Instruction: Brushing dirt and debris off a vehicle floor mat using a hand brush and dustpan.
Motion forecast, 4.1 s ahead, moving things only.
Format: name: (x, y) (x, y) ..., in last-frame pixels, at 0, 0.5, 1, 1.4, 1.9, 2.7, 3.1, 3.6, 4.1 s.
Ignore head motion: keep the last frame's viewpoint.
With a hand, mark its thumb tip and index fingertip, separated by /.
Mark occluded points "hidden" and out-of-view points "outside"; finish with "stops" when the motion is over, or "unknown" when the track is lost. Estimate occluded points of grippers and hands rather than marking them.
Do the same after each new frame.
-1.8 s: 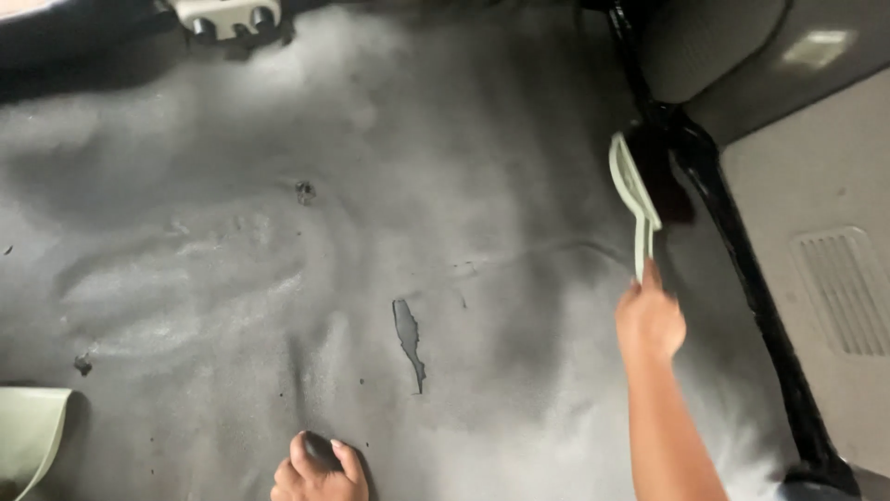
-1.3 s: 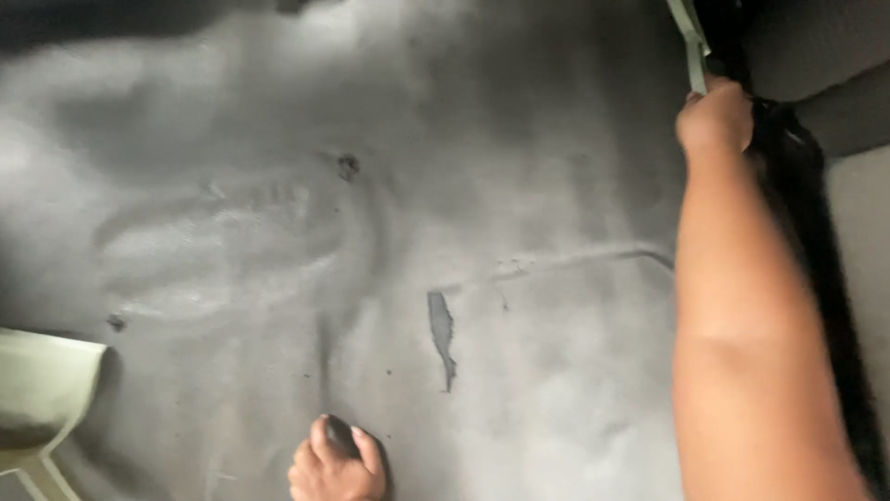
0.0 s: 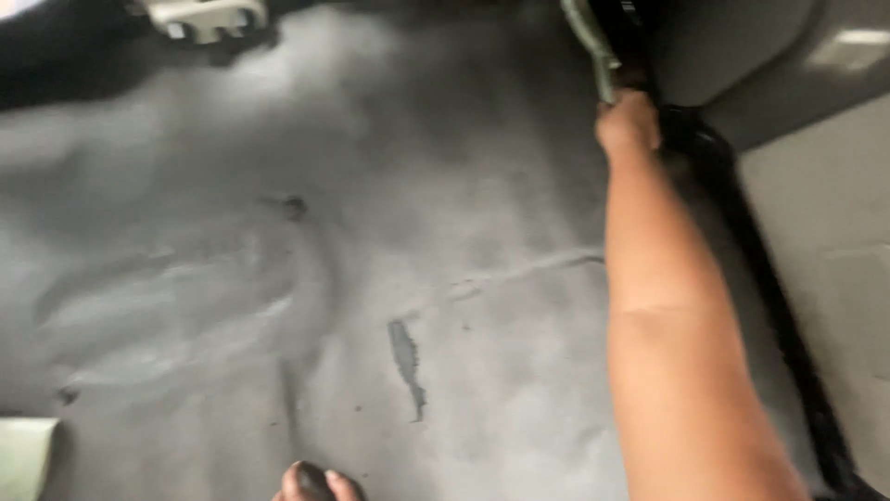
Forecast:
pale green hand brush: (595, 42) (734, 303) (646, 278) (808, 469) (839, 494) (491, 425) (649, 348) (695, 330) (458, 375)
right hand: (604, 108)/(606, 98) (746, 403)/(764, 379) (680, 412)/(690, 377) outside outside outside/(565, 493) (666, 481)/(676, 437) (673, 455)/(698, 422) (552, 500)/(555, 453)

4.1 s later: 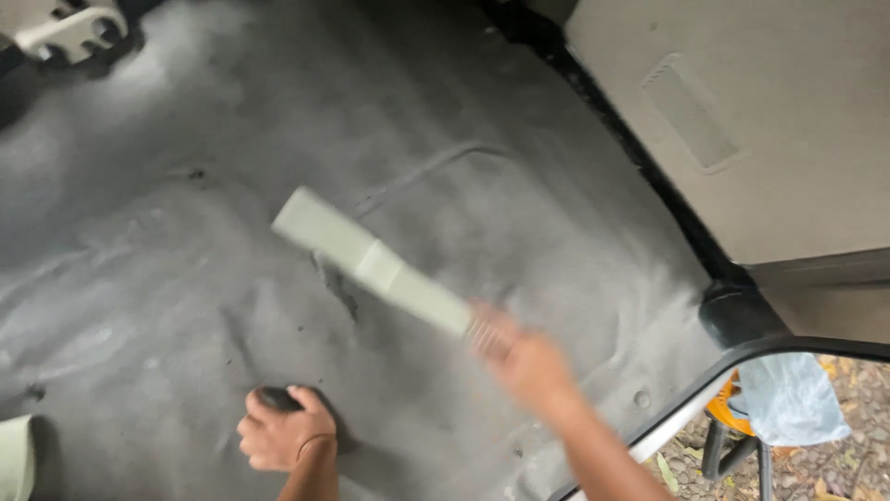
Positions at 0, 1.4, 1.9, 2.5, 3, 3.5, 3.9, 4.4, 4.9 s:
pale green hand brush: (375, 267) (258, 64) (281, 228) (401, 271) (653, 247) (488, 459) (618, 348) (741, 348) (638, 438)
right hand: (480, 344)/(478, 310) (320, 136)/(326, 130) (394, 280)/(384, 268) (465, 377)/(470, 341) (684, 359)/(705, 340) outside/(560, 492) (667, 498)/(673, 468) (806, 496)/(806, 473) unknown

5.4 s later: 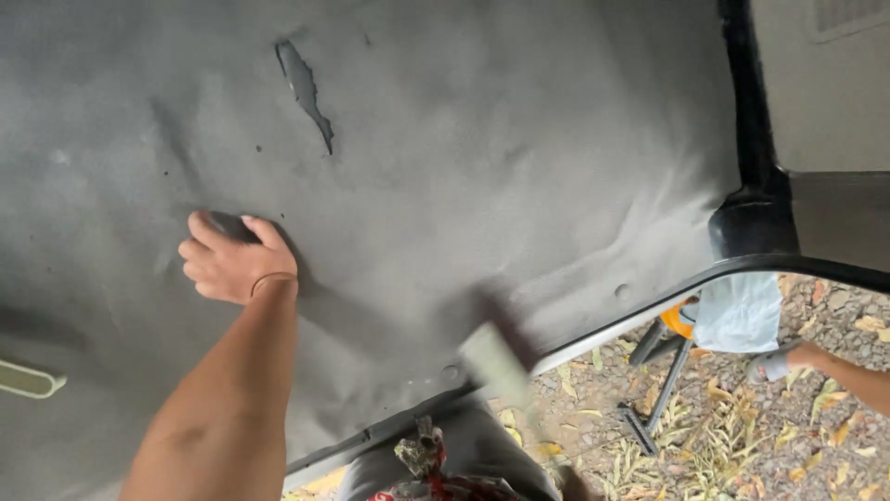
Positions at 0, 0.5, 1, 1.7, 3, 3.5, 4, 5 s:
pale green hand brush: (503, 365) (692, 194) (725, 159) (569, 24) (709, 175) (493, 256) (414, 292) (544, 308)
small dark rounded object: (232, 227) (231, 226) (229, 226) (228, 222) (219, 216) (181, 364) (49, 497) hidden
left hand: (246, 217)/(198, 214) (245, 221)/(198, 218) (244, 220)/(195, 217) (241, 215)/(193, 211) (238, 211)/(190, 209) (190, 354)/(179, 340) (85, 481)/(57, 484) (44, 485)/(40, 500)
right hand: (637, 410)/(657, 387) (667, 324)/(684, 311) (687, 274)/(710, 269) (589, 170)/(602, 119) (694, 278)/(711, 246) (489, 367)/(509, 329) (442, 415)/(460, 390) (542, 402)/(558, 393)

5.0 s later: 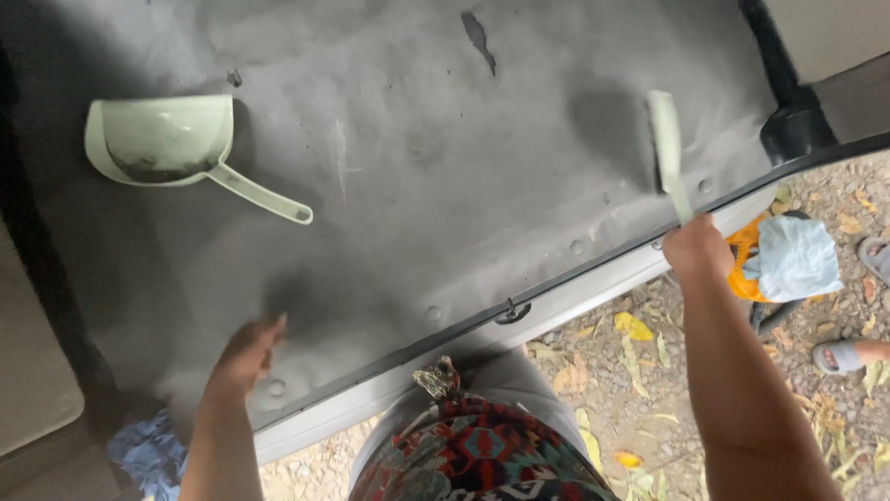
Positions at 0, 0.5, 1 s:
pale green hand brush: (667, 156) (455, 279) (471, 138)
pale green dustpan: (170, 143) (170, 143) (197, 189)
left hand: (285, 315)/(274, 336) (267, 179)/(250, 213) (261, 282)/(243, 282)
right hand: (675, 233)/(684, 234) (520, 349)/(529, 343) (501, 211)/(514, 214)

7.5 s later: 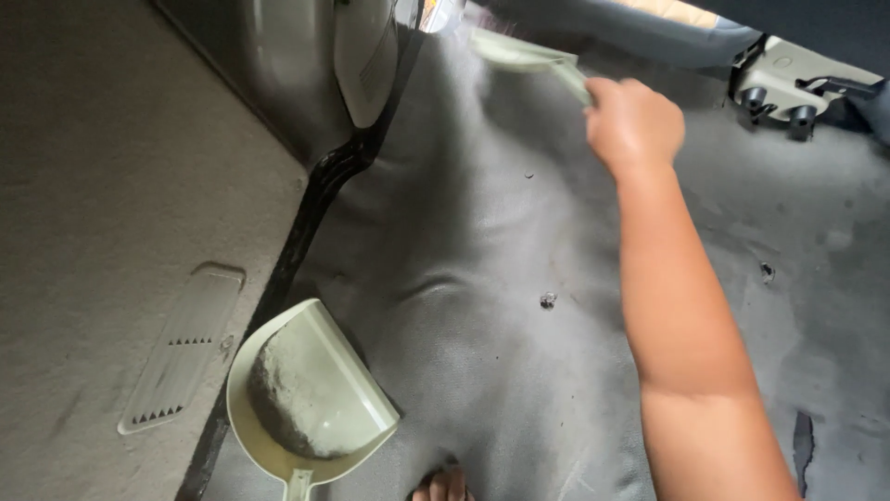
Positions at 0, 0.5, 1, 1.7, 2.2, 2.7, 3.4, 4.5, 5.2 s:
pale green hand brush: (535, 58) (482, 53) (424, 146) (553, 114) (680, 265) (698, 341) outside outside outside
small dark rounded object: hidden hidden hidden hidden (453, 490) (453, 489) (443, 478) (434, 471) (445, 479)
right hand: (593, 110)/(591, 109) (488, 136)/(499, 101) (466, 227)/(435, 191) (531, 177)/(543, 156) (668, 398)/(708, 350) (636, 428)/(637, 421) outside outside outside

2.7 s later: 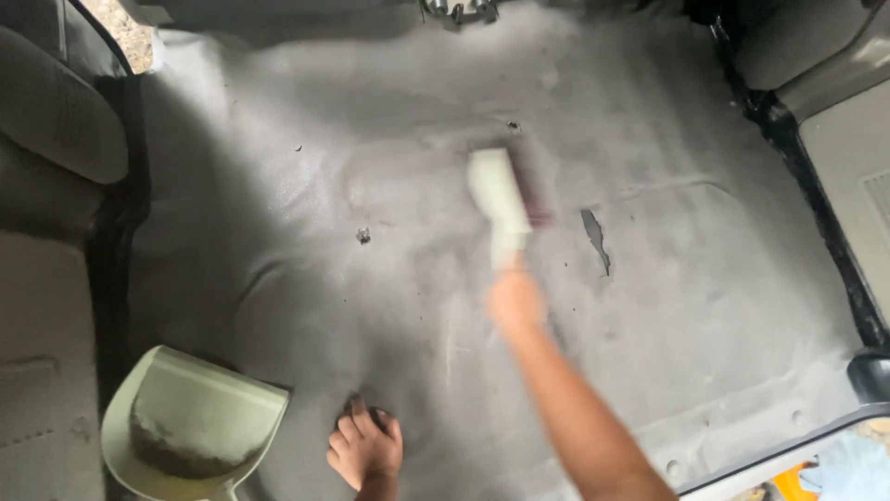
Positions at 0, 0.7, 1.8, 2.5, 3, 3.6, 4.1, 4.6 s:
pale green hand brush: (506, 202) (694, 247) (851, 346) (595, 410) (535, 442) (819, 362) (450, 267) (883, 342)
small dark rounded object: (378, 417) (371, 416) (362, 416) (368, 415) (372, 414) (367, 421) (366, 413) (389, 399)
left hand: (375, 411)/(355, 396) (376, 414)/(352, 400) (367, 414)/(345, 401) (371, 413)/(350, 402) (375, 411)/(355, 402) (373, 415)/(353, 404) (371, 418)/(351, 405) (408, 397)/(373, 384)
right hand: (503, 290)/(504, 285) (684, 329)/(690, 313) (805, 409)/(835, 405) outside outside (768, 420)/(787, 436) (487, 360)/(465, 360) (804, 386)/(833, 381)

